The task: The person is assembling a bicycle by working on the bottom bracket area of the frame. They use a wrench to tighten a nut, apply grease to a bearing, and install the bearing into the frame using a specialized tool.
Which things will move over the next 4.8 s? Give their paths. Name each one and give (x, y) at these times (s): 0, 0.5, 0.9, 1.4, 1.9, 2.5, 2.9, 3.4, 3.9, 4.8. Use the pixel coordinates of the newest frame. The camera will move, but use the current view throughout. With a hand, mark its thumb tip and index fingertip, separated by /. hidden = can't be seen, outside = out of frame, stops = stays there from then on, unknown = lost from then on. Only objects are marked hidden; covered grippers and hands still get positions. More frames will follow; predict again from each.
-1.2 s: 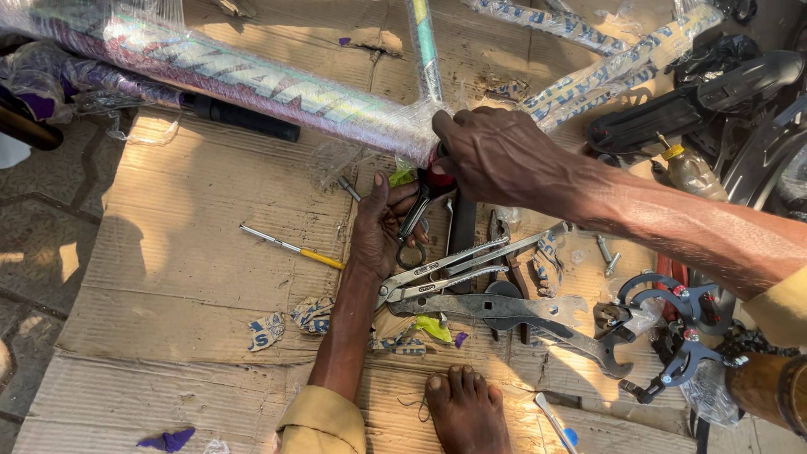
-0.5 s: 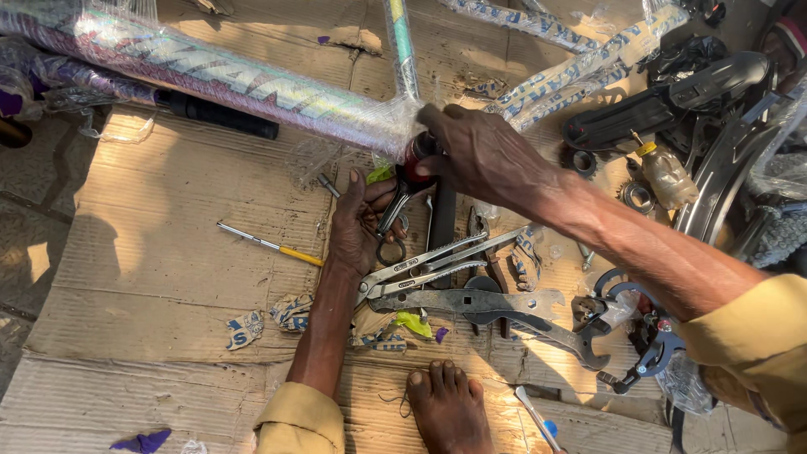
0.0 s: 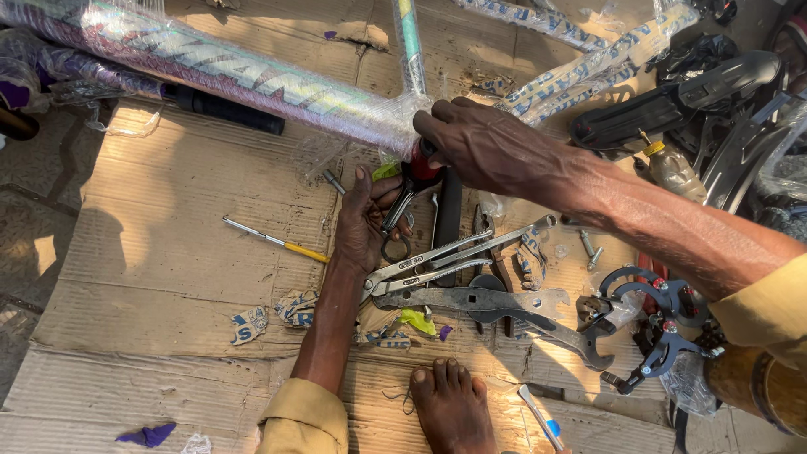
silver slip-joint pliers: (419, 269) (419, 269) (419, 269) (422, 288) (481, 237) (473, 217) (457, 195) (457, 198) (454, 198) (463, 191)
left hand: (356, 172)/(406, 180) (356, 170)/(404, 179) (351, 171)/(403, 179) (374, 146)/(389, 164) (397, 145)/(411, 170) (439, 176)/(437, 197) (369, 154)/(373, 89) (370, 148)/(365, 95) (371, 153)/(362, 101) (362, 150)/(355, 98)
right hand: (429, 153)/(437, 141) (430, 147)/(439, 141) (426, 159)/(445, 146) (466, 301)/(454, 272) (506, 303)/(506, 283) (496, 265)/(476, 229) (450, 256)/(439, 267) (438, 238)/(456, 263) (422, 236)/(450, 264) (444, 221)/(467, 251)

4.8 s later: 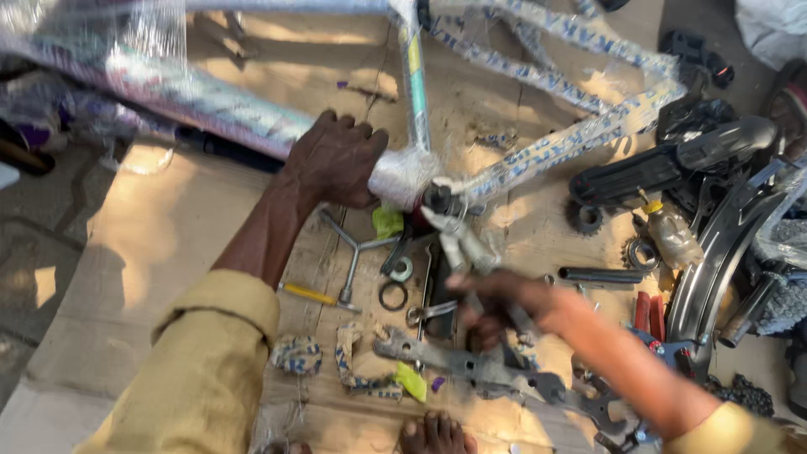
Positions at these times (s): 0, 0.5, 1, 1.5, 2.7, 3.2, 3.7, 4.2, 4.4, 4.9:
silver slip-joint pliers: (465, 250) (456, 249) (449, 245) (438, 251) (470, 250) (466, 256) (458, 256) (448, 254) (447, 254) (453, 250)
right hand: (445, 278)/(467, 310) (417, 289)/(447, 309) (417, 275)/(452, 303) (410, 273)/(422, 300) (437, 286)/(470, 305) (431, 301)/(463, 313) (429, 294)/(454, 310) (416, 280)/(435, 305) (399, 286)/(433, 308) (417, 283)/(447, 306)

